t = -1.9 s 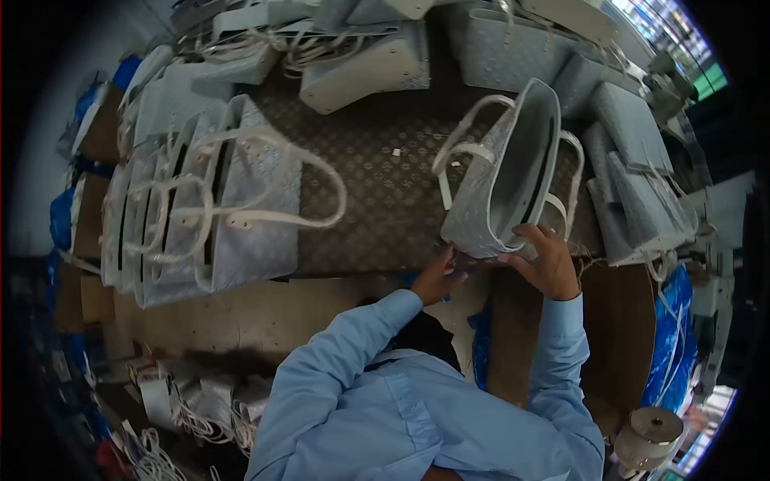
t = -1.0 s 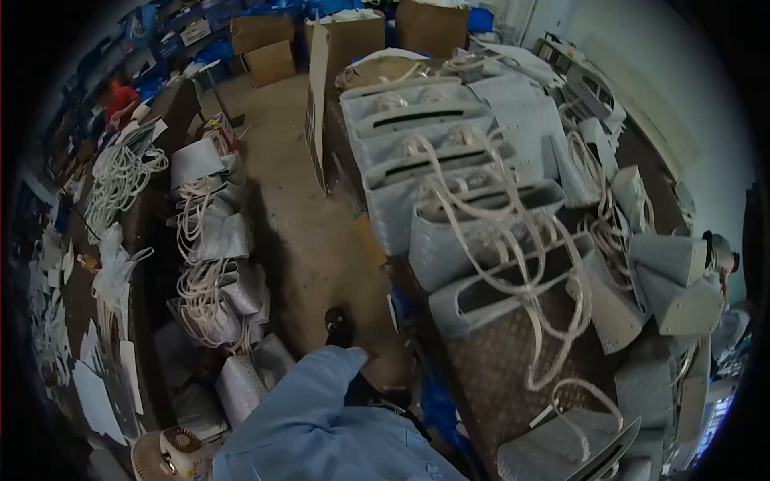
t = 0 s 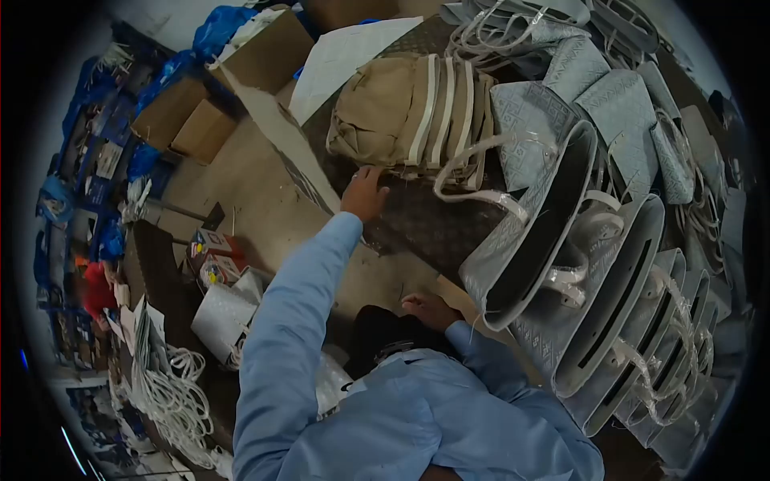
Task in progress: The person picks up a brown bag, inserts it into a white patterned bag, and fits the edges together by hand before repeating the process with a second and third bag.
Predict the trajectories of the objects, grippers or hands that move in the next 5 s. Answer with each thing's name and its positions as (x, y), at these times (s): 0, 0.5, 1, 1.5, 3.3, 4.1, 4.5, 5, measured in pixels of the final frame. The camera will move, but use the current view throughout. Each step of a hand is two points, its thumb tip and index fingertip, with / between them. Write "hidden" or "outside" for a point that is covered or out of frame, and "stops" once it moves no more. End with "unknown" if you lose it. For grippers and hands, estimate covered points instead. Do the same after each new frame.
brown fabric lining bag with cream trim: (378, 111) (390, 96) outside outside hidden hidden hidden outside
left hand: (386, 190)/(381, 170) (393, 139)/(394, 134) outside unknown
right hand: (404, 306)/(402, 305) (391, 180)/(398, 169) (384, 164)/(408, 146) (332, 130)/(371, 82) unknown

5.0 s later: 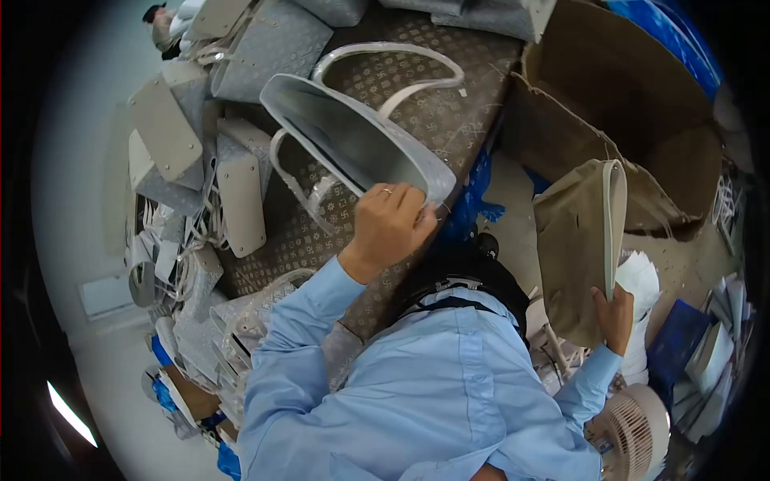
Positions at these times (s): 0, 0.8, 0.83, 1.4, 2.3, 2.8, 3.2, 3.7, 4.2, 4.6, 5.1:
white patterned tote bag: (356, 142) (408, 130) (404, 131) (434, 158) (408, 177) (384, 177) (380, 179) (374, 174) (372, 180) (369, 183) (376, 183)
brown fabric lining bag with cream trim: (580, 250) outside outside (346, 116) (368, 137) (381, 152) (386, 160) (386, 155) (392, 154) (391, 156) (387, 158)
left hand: (429, 204)/(420, 203) (460, 223)/(454, 209) (451, 228)/(444, 209) (269, 108)/(271, 99) (272, 111)/(287, 104) (484, 235)/(459, 203) (473, 228)/(454, 211) (478, 227)/(462, 203) (476, 226)/(468, 201) (475, 222)/(470, 204) (470, 221)/(469, 207)

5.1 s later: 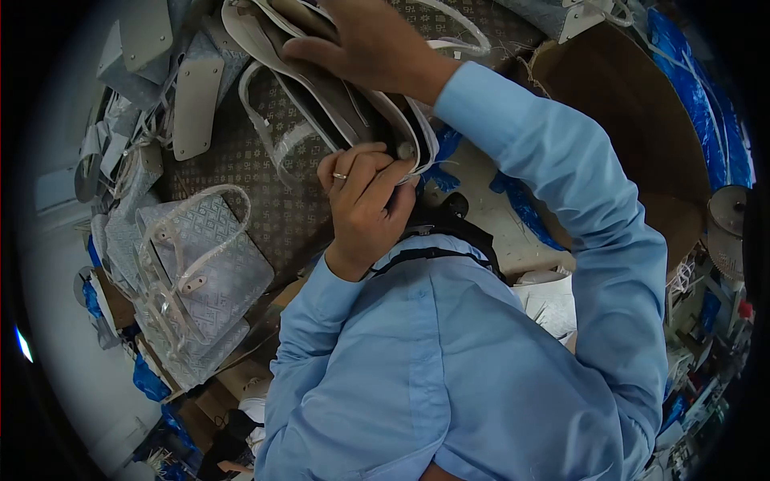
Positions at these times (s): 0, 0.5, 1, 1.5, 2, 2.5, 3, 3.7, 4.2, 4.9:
white patterned tote bag: (333, 114) (335, 101) (371, 130) (367, 125) (369, 122) (366, 114) (366, 118) (344, 73) (350, 56) (263, 54)
brown fabric lining bag with cream trim: (337, 87) (326, 82) (357, 119) (356, 114) (364, 115) (360, 103) (359, 113) (333, 41) (358, 34) (262, 47)
left hand: (407, 181)/(410, 165) (398, 181)/(395, 164) (404, 185)/(405, 176) (436, 181)/(423, 177) (403, 195)/(389, 176) (393, 191)/(394, 180) (401, 190)/(383, 175) (487, 164)/(478, 130) (245, 36)/(281, 24) (179, 115)/(211, 74)
right hand: (315, 52)/(313, 27) (427, 164)/(412, 139) (427, 159)/(419, 138) (437, 164)/(415, 150) (433, 181)/(421, 168) (431, 176)/(428, 167) (431, 166)/(418, 149) (501, 118)/(483, 101) (454, 136)/(500, 89) (258, 14)/(270, 19)

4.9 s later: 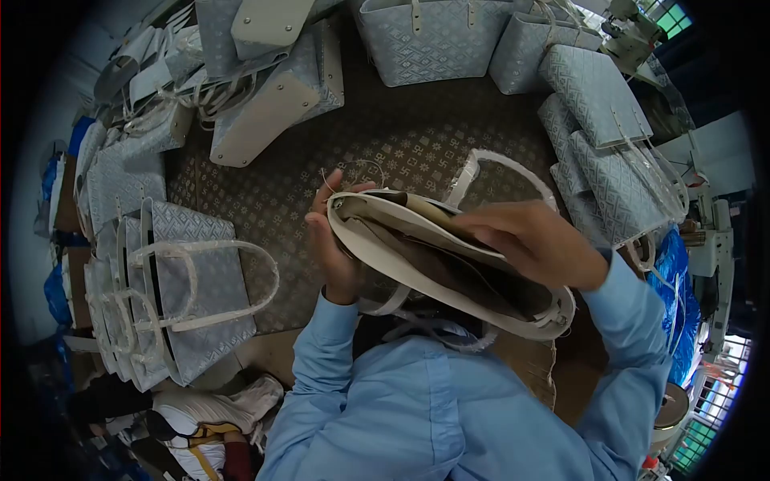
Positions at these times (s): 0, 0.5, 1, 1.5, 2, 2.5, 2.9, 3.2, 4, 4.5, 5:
white patterned tote bag: (443, 267) (439, 224) (454, 248) (415, 181) (422, 201) (405, 207) (403, 208) (419, 188) (433, 167) (432, 174) (424, 178)
brown fabric lining bag with cream trim: (445, 257) (439, 227) (455, 252) (429, 173) (441, 197) (419, 195) (417, 195) (432, 176) (440, 151) (436, 165) (427, 168)
left hand: (298, 220)/(344, 176) (301, 206)/(366, 169) (326, 194)/(380, 181) (412, 286)/(401, 231) (414, 302)/(427, 237) (397, 259)/(401, 235) (389, 258)/(382, 241) (387, 250)/(383, 238) (422, 253)/(411, 231) (412, 289)/(424, 257) (416, 280)/(420, 254)
right hand: (481, 250)/(462, 218) (431, 172)/(428, 198) (593, 311)/(572, 276) (464, 65)/(455, 61) (428, 289)/(440, 257) (424, 268)/(440, 252) (423, 273)/(437, 264) (430, 264)/(446, 252) (446, 255)/(448, 233) (448, 258)/(453, 247) (448, 259)/(450, 254)

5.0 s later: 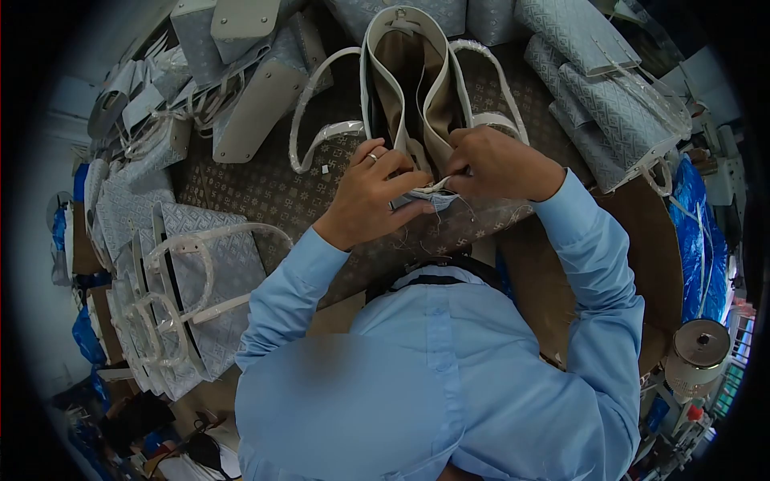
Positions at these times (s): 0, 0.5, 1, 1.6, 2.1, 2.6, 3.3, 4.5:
white patterned tote bag: (414, 108) (415, 119) (423, 127) (418, 132) (419, 133) (419, 130) (417, 126) (400, 127)
brown fabric lining bag with cream trim: (415, 99) (417, 106) (424, 118) (419, 123) (420, 125) (419, 122) (420, 116) (403, 117)
left hand: (428, 213)/(427, 183) (431, 210)/(426, 187) (441, 204)/(441, 189) (432, 214)/(432, 198) (442, 221)/(436, 199) (443, 221)/(438, 203) (452, 211)/(439, 205) (408, 199)/(399, 175)
right hand: (456, 184)/(458, 181) (463, 188)/(467, 188) (470, 194)/(462, 181) (466, 213)/(451, 187) (463, 209)/(449, 187) (461, 207)/(449, 184) (463, 202)/(450, 185) (432, 217)/(435, 197)

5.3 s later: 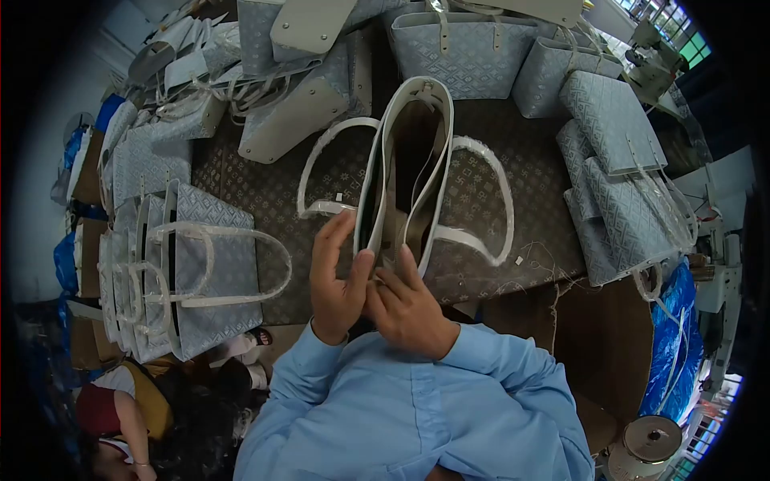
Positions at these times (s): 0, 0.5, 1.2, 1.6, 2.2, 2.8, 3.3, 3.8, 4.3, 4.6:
white patterned tote bag: (404, 186) (398, 224) (419, 222) (424, 223) (408, 229) (425, 232) (420, 231) (416, 235) (406, 243) (411, 238)
brown fabric lining bag with cream trim: (409, 174) (394, 208) (403, 202) (413, 202) (392, 213) (402, 204) (398, 204) (395, 208) (383, 223) (389, 215)
left hand: (365, 252)/(350, 217) (362, 299)/(332, 277) (291, 267)/(294, 252) (288, 267)/(298, 251) (295, 255)/(302, 243) (368, 206)/(356, 177) (367, 194)/(357, 170) (373, 196)/(365, 173) (322, 250)/(308, 231) (342, 233)/(328, 232)
right hand: (376, 307)/(377, 287) (421, 258)/(399, 201) (471, 130)/(459, 127) (490, 129)/(469, 127) (440, 134)/(432, 133) (411, 166)/(386, 166) (411, 172)/(385, 161) (395, 171)/(376, 162) (381, 192)/(374, 179) (386, 178)/(375, 163)

